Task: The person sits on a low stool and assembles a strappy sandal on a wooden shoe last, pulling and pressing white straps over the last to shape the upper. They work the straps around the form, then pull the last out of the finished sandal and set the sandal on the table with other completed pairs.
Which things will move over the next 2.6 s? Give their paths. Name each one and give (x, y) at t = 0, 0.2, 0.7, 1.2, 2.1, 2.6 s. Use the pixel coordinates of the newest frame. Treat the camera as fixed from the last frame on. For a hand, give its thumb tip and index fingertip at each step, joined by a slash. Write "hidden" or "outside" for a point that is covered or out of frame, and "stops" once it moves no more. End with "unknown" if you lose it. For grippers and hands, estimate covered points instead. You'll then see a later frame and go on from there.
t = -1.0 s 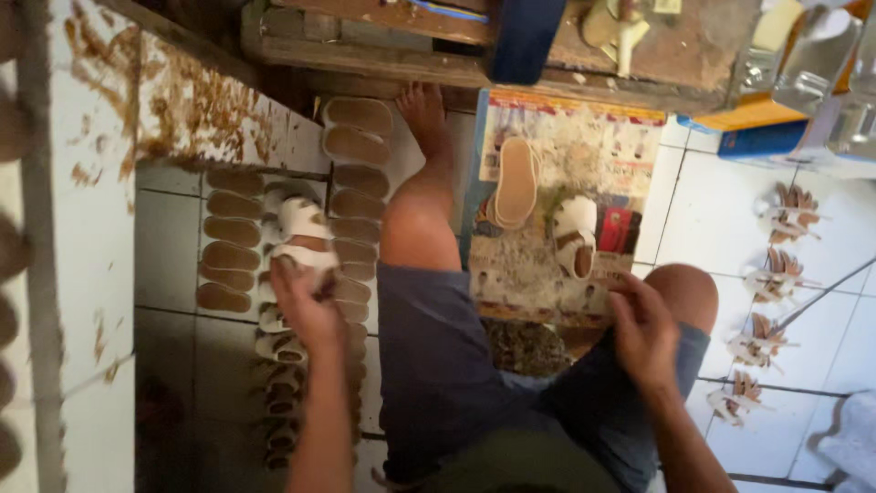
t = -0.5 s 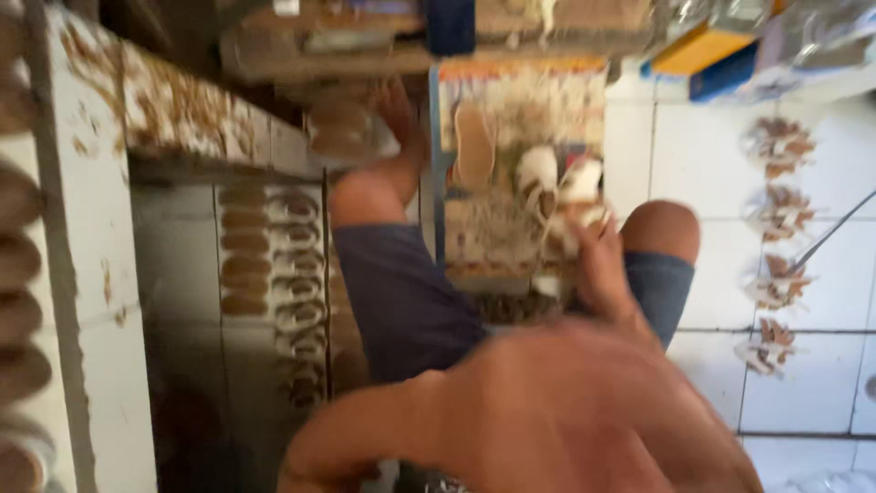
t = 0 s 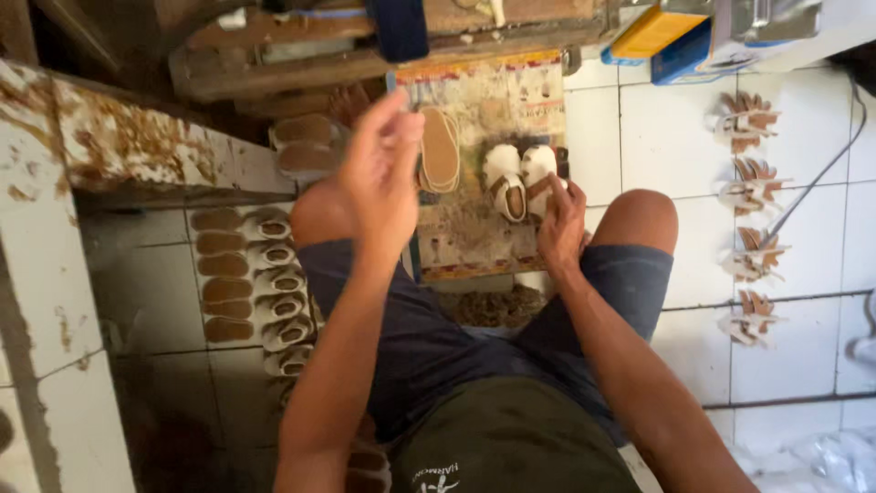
white strappy sandal: (541, 178) (544, 177) (548, 175) (454, 101) stops
white strappy sandal: (505, 182) (505, 182) (508, 174) (418, 106) stops
tan sole with white rim: (438, 151) (437, 140) (450, 202) (444, 210) stops
left hand: (414, 128)/(402, 87) (462, 149)/(422, 117) (464, 229)/(447, 196) (443, 104)/(409, 85) (404, 142)/(395, 121) (442, 196)/(427, 172)
right hand: (549, 183)/(553, 159) (498, 209)/(531, 167) (502, 192)/(534, 176) (433, 129)/(442, 84) (556, 197)/(563, 169) (664, 237)/(670, 229)

